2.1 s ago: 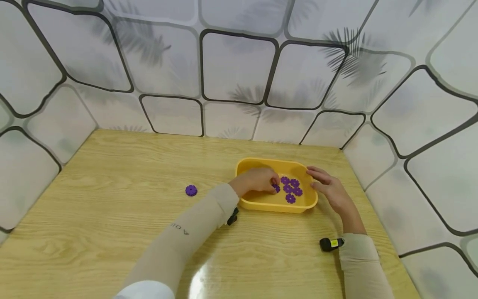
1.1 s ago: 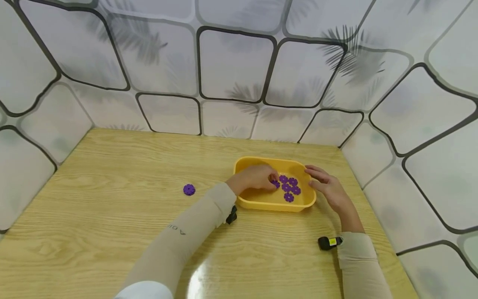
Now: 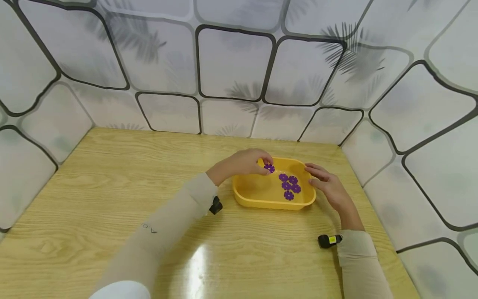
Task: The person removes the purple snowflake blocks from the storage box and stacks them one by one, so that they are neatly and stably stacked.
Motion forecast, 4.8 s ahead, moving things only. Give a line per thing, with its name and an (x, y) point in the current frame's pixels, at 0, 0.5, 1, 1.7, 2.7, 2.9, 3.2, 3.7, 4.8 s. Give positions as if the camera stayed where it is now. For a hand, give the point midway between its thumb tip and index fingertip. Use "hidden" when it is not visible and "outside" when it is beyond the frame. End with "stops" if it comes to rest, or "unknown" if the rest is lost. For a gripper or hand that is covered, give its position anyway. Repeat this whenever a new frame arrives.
purple snowflake block: (270, 168) (243, 162) (215, 168) (189, 183) (189, 187) stops
left hand: (271, 170) (244, 163) (217, 170) (190, 184) (191, 187) (192, 187) (194, 179) (229, 170) (289, 196)

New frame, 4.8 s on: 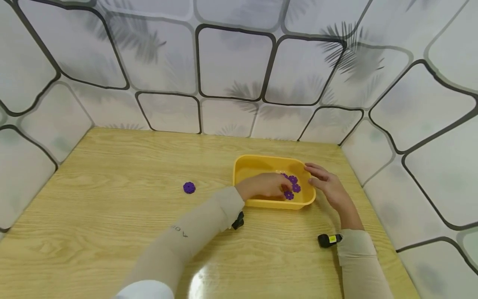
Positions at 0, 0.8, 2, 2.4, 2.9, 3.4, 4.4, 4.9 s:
purple snowflake block: (289, 195) (292, 197) (293, 188) (280, 180) (261, 179) (232, 178) (187, 185) (188, 186)
left hand: (289, 195) (292, 196) (292, 188) (280, 183) (262, 180) (233, 179) (187, 186) (188, 187)

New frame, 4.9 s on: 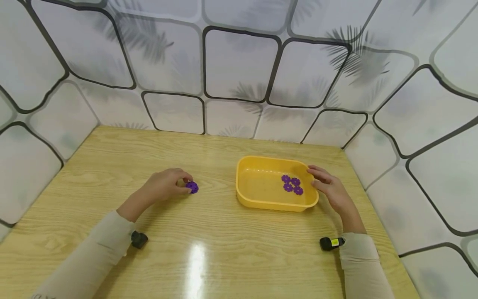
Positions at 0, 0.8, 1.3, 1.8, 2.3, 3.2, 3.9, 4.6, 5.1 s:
purple snowflake block: (288, 187) (288, 187) (288, 187) (288, 187) (288, 187) (288, 190) (290, 184) (272, 162) (232, 156)
left hand: (191, 186) (220, 169) (269, 173) (289, 181) (289, 187) (289, 191) (290, 186) (273, 163) (232, 158)

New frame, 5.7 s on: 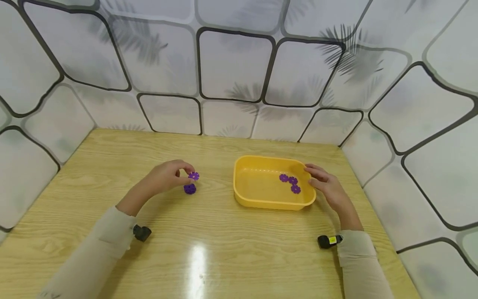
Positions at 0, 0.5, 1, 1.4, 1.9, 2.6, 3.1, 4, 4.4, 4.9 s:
purple snowflake block: (193, 175) (189, 185) stops
left hand: (194, 177) (188, 185) (189, 186) (190, 183) (231, 171) (292, 181) (296, 186) (295, 188) stops

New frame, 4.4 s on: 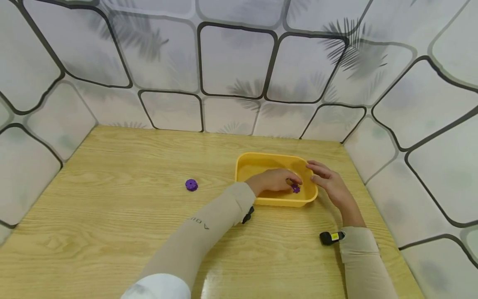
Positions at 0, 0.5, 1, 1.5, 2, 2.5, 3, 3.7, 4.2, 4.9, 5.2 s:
purple snowflake block: (296, 189) (295, 189) (295, 190) (297, 189) (297, 178) (278, 162) (238, 157) (197, 173) (190, 181) stops
left hand: (297, 186) (296, 188) (296, 190) (297, 189) (298, 180) (279, 163) (239, 158) (197, 174) (190, 182) (192, 183) (196, 184)

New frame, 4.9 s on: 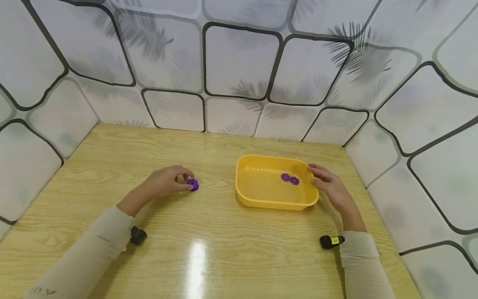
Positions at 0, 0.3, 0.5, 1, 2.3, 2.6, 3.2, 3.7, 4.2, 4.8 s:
left hand: (193, 183) (197, 184) (197, 186) (200, 181) (286, 179) (288, 181) (287, 182) (286, 184) (284, 186) (287, 181)

